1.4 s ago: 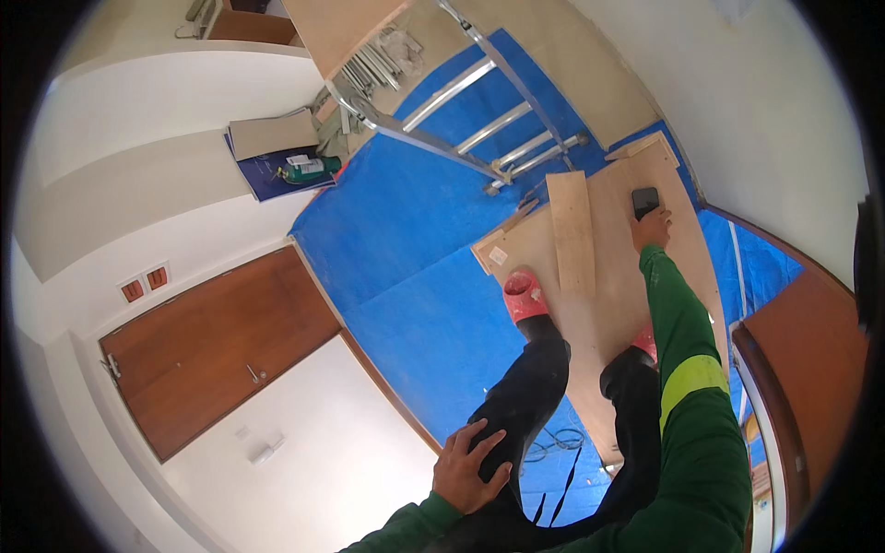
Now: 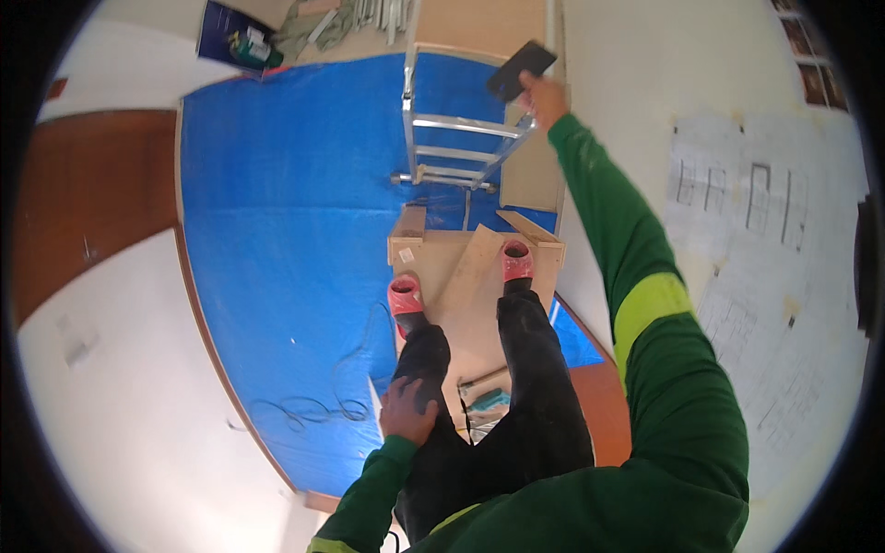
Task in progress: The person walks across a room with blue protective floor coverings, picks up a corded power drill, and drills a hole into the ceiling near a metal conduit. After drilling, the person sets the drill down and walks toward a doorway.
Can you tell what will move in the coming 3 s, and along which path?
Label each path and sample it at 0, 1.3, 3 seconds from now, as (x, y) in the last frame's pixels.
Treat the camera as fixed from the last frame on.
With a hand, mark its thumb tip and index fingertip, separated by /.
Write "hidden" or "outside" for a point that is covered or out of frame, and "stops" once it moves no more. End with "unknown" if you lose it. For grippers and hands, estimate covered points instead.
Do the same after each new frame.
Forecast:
black smartphone: (521, 71) (499, 27) hidden
left hand: (431, 405)/(417, 382) (413, 449)/(409, 436) unknown
right hand: (518, 74)/(521, 79) (651, 300)/(650, 301) unknown

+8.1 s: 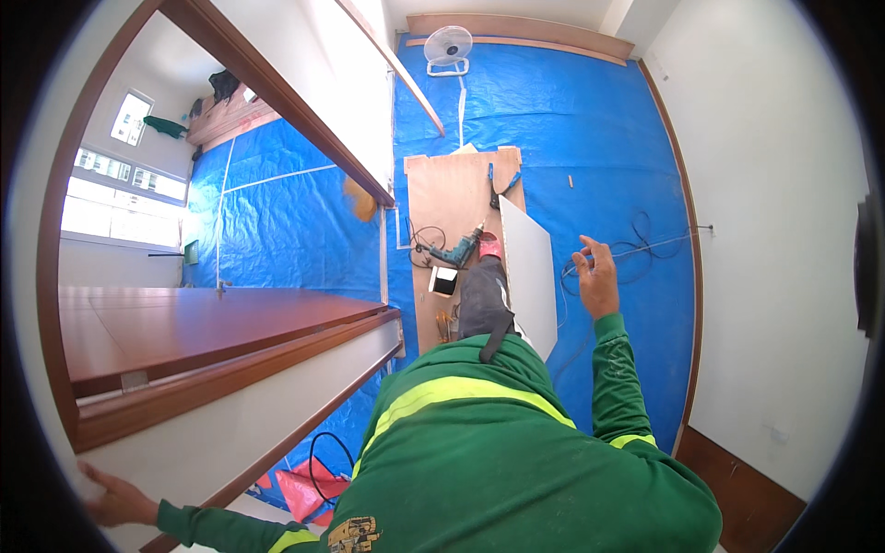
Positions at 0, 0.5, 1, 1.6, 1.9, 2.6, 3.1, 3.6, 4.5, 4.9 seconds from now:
teal and black corded power drill: (458, 252) (458, 252) (458, 252) (458, 252) (458, 252) (458, 252) (458, 252) (458, 252) (462, 254) (423, 217)
right hand: (576, 256)/(582, 238) (620, 189)/(624, 181) (561, 202)/(563, 198) (542, 166)/(548, 168) (476, 109)/(482, 108) (356, 129)/(354, 125) (360, 83)/(354, 86) (380, 93)/(372, 99) (408, 119)/(380, 128) (403, 124)/(378, 128)

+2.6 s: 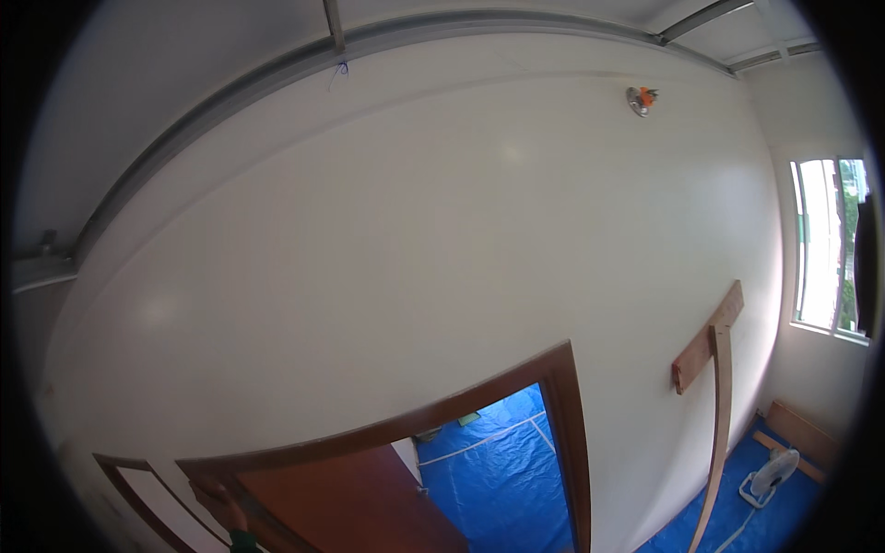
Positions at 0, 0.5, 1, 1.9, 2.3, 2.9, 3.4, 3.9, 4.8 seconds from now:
teal and black corded power drill: outside outside outside outside outside outside outside (381, 430) (448, 423)
left hand: (218, 486)/(189, 481) outside unknown
right hand: outside (637, 547)/(635, 541) outside outside outside outside outside (386, 493)/(325, 474) (443, 485)/(420, 461)

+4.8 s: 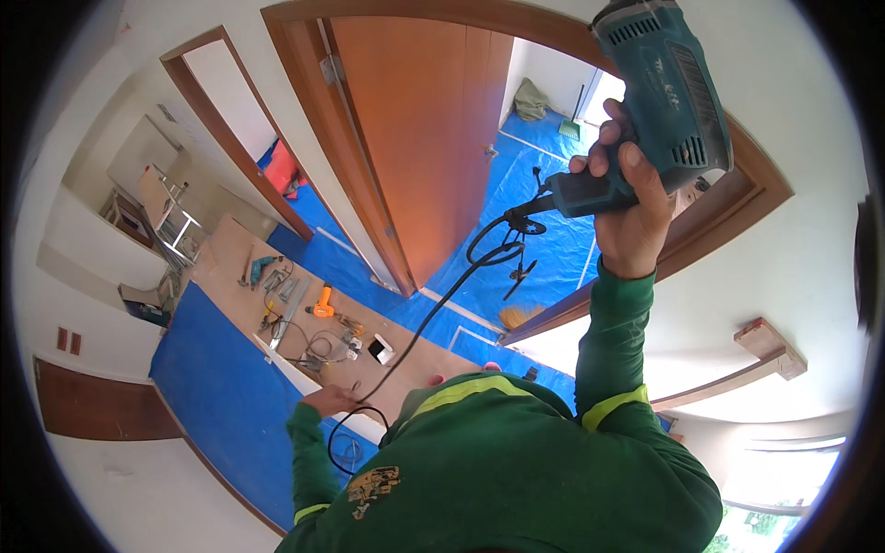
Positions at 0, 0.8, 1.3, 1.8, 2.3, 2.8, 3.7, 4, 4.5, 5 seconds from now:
teal and black corded power drill: (666, 104) (589, 124) (583, 117) (639, 151) (703, 175) (704, 184) hidden hidden hidden hidden
left hand: (355, 410)/(357, 399) (493, 332)/(489, 304) (529, 284)/(531, 273) (427, 328)/(427, 344) (452, 308)/(456, 311) (460, 348)/(467, 344) unknown
right hand: (630, 150)/(613, 104) (543, 190)/(552, 145) (518, 184)/(537, 155) (587, 231)/(591, 169) (631, 247)/(648, 172) (623, 244)/(643, 186) unknown

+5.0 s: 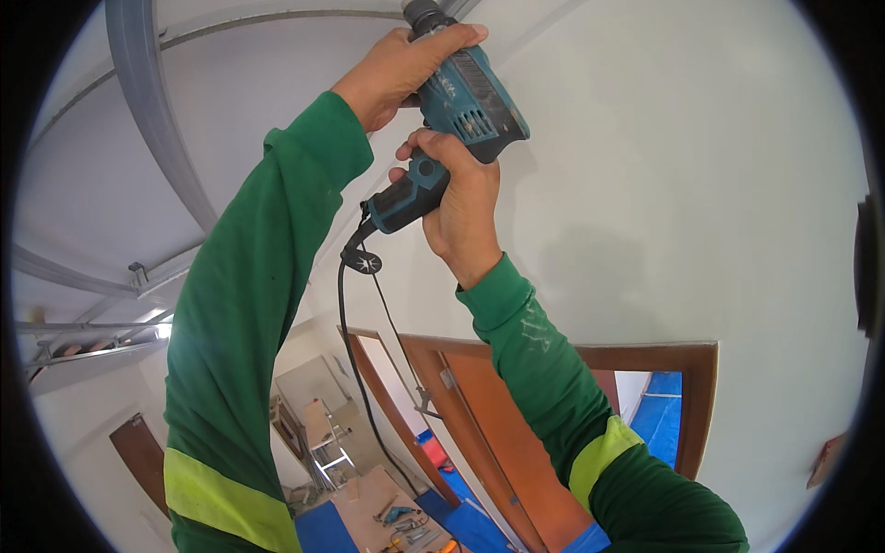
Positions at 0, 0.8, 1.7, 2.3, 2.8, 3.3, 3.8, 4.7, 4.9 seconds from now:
teal and black corded power drill: (463, 100) (465, 104) (470, 102) (457, 96) (450, 107) (454, 94) (456, 82) (468, 85) (471, 82)
left hand: (494, 35)/(456, 55) (491, 48)/(453, 55) (499, 48)/(458, 56) (400, 25)/(435, 65) (470, 49)/(453, 71) (457, 24)/(419, 61) (452, 10)/(425, 62) (472, 19)/(407, 67) (476, 21)/(400, 67)
right hand: (428, 136)/(425, 123) (429, 139)/(429, 122) (433, 139)/(435, 122) (422, 144)/(421, 127) (412, 151)/(414, 143) (412, 142)/(420, 124) (415, 134)/(426, 117) (429, 134)/(433, 111) (428, 132)/(433, 108)

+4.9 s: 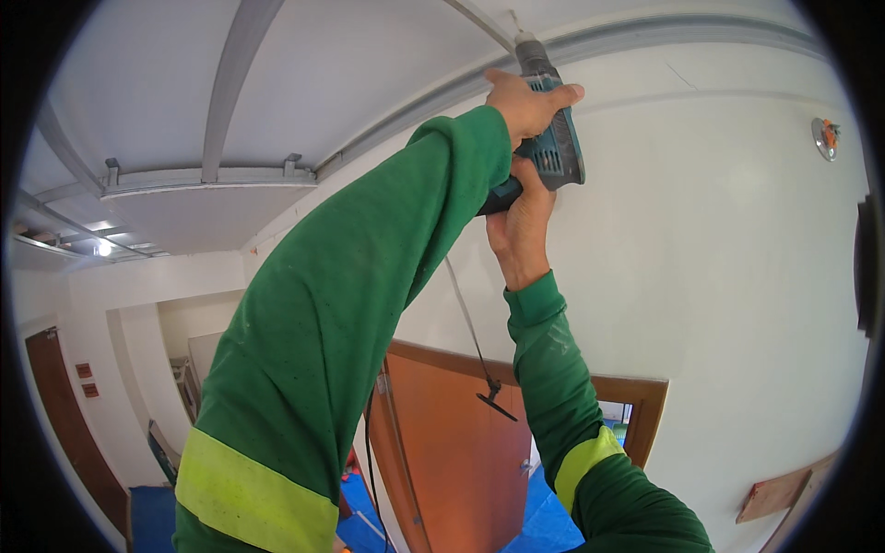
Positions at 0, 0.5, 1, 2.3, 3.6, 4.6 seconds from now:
left hand: (579, 91)/(485, 88) (581, 95)/(485, 88) (583, 96)/(487, 84) (590, 90)/(503, 81) (593, 93)/(513, 82) (596, 88)/(514, 80)

